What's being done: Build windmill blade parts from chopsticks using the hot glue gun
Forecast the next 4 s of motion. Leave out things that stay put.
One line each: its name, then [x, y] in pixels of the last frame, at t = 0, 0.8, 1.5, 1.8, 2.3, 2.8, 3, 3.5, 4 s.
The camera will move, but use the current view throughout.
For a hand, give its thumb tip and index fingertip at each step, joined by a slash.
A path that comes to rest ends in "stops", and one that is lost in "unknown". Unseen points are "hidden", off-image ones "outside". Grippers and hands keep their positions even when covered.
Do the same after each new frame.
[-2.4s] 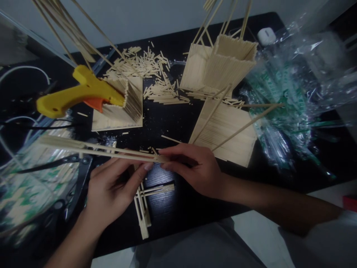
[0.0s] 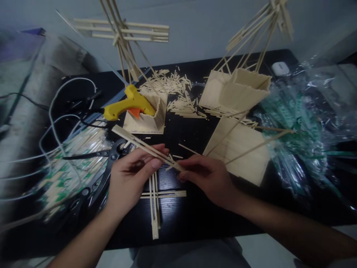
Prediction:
slotted chopstick blade with short pegs: [148, 149] [146, 154] [148, 153] [149, 150] [129, 152] [99, 194] [92, 206] [105, 204] [108, 201]
left hand: [161, 158]/[161, 146] [161, 160]/[159, 154] [162, 158]/[161, 151] [161, 158]/[162, 152] [147, 161]/[149, 155] [103, 196]/[113, 190] [96, 205]/[106, 200] [110, 205]/[115, 200] [110, 207]/[117, 196]
right hand: [176, 178]/[178, 165] [174, 182]/[175, 171] [175, 184]/[172, 171] [177, 175]/[173, 176] [174, 180]/[174, 180] [177, 172]/[192, 182] [174, 176]/[196, 183] stops

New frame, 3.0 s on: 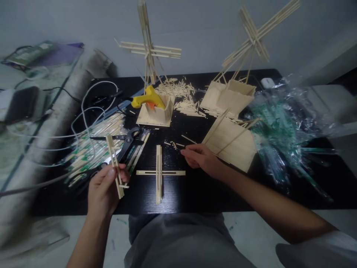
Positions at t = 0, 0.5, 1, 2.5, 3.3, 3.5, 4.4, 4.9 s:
slotted chopstick blade with short pegs: [115, 167] [123, 169] [125, 168] [126, 168] [126, 168] [126, 168] stops
left hand: [118, 166]/[124, 166] [127, 169]/[130, 168] [127, 171]/[130, 168] [128, 170]/[130, 168] stops

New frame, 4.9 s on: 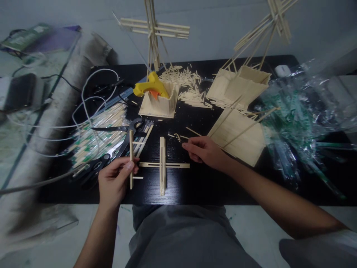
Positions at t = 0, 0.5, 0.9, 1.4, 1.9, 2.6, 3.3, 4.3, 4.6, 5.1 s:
slotted chopstick blade with short pegs: [132, 159] [132, 159] [132, 157] [130, 157] [138, 157] [166, 161] [170, 162] [169, 159] [169, 159] [165, 154]
left hand: [134, 161]/[134, 160] [135, 162]/[134, 160] [135, 162]/[135, 158] [135, 161]/[134, 159] [138, 164]/[140, 161] [158, 169]/[164, 160] [164, 169]/[168, 162] [160, 164]/[161, 159] [159, 164]/[161, 159] [152, 159]/[153, 157]
right hand: [179, 144]/[194, 156] [178, 147]/[192, 157] [177, 169]/[178, 163] [179, 166]/[178, 165] [179, 166]/[179, 163] [183, 165]/[176, 155] [182, 166]/[177, 153] stops

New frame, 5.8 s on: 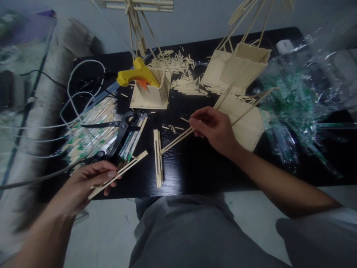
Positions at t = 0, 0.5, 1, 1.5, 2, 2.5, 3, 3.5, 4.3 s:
slotted chopstick blade with short pegs: [119, 173] [130, 175] [139, 168] [141, 164] [151, 161] [162, 156] [158, 154] stops
flat slotted chopstick blade: [180, 138] [197, 157] [193, 172] [194, 171] [195, 170] [193, 165] [172, 157] [156, 153] [157, 154]
left hand: [122, 172]/[117, 174] [132, 171]/[132, 172] [128, 163]/[137, 163] [131, 172]/[132, 157] [143, 166]/[138, 153] [151, 162]/[146, 145] [137, 159]/[133, 147] [141, 165]/[140, 154] [137, 158]/[139, 152]
right hand: [186, 121]/[193, 120] [183, 126]/[191, 128] [171, 145]/[178, 144] [172, 145]/[179, 143] [172, 144]/[179, 141] [177, 135]/[185, 135] [181, 128]/[193, 131] [177, 147]/[190, 143] [179, 155]/[184, 151]

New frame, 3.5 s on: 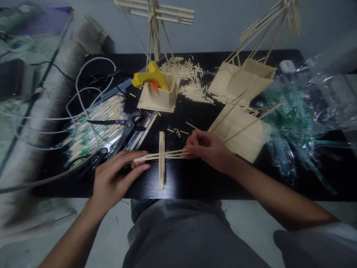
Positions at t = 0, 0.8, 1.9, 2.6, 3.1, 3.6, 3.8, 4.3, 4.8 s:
flat slotted chopstick blade: [162, 155] [161, 156] [162, 156] [155, 166] [151, 170] [147, 146] [151, 139] [175, 117] [183, 105]
left hand: [145, 166]/[146, 154] [141, 158]/[145, 152] [143, 159]/[145, 153] unknown
right hand: [185, 150]/[196, 147] [184, 158]/[188, 155] [184, 158]/[188, 155] [191, 155]/[192, 149] [188, 158]/[187, 152] [188, 155]/[185, 152] [187, 155]/[185, 151] [187, 139]/[190, 138] [188, 131]/[192, 132]

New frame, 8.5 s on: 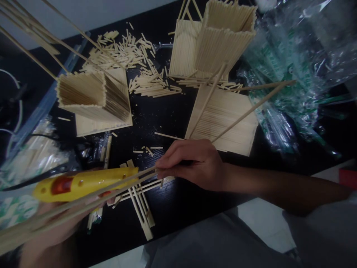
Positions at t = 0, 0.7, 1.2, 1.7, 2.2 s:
flat slotted chopstick blade: [95, 199] [90, 202] [88, 200] [87, 203] [86, 204]
yellow hot glue gun: [88, 185] [90, 180] [91, 179] [87, 182] [91, 172]
left hand: [100, 195]/[96, 191] [98, 189]/[102, 201] [103, 187]/[102, 197] [101, 193]/[103, 199] [104, 182]/[100, 186]

